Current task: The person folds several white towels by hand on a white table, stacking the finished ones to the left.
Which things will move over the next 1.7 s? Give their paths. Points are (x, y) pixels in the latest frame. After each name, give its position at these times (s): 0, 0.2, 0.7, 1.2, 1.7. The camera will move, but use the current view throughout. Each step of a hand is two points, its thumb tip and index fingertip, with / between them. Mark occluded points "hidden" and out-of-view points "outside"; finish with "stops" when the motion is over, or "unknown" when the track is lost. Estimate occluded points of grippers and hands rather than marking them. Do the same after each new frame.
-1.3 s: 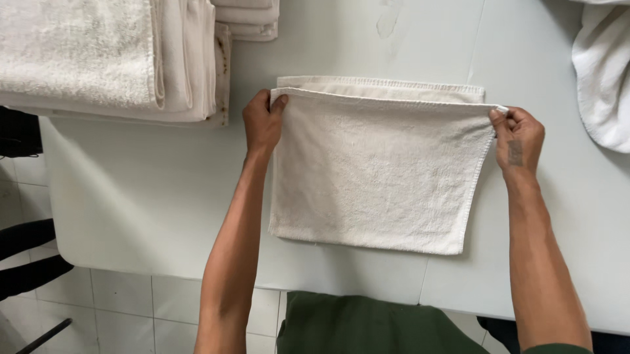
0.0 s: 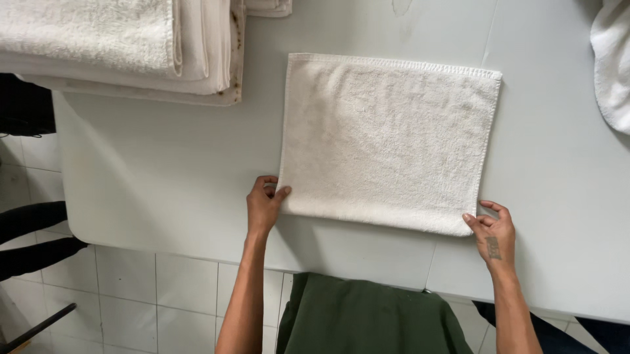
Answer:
white hand towel: (388, 145) (384, 145) (387, 142) (386, 135) (420, 76)
left hand: (290, 192)/(280, 187) (291, 185)/(280, 183) (301, 140)/(287, 138) (283, 124)/(268, 119) (264, 81)/(233, 69)
right hand: (466, 219)/(482, 210) (465, 208)/(479, 204) (472, 145)/(488, 149) (495, 148)/(515, 138) (592, 104)/(626, 87)

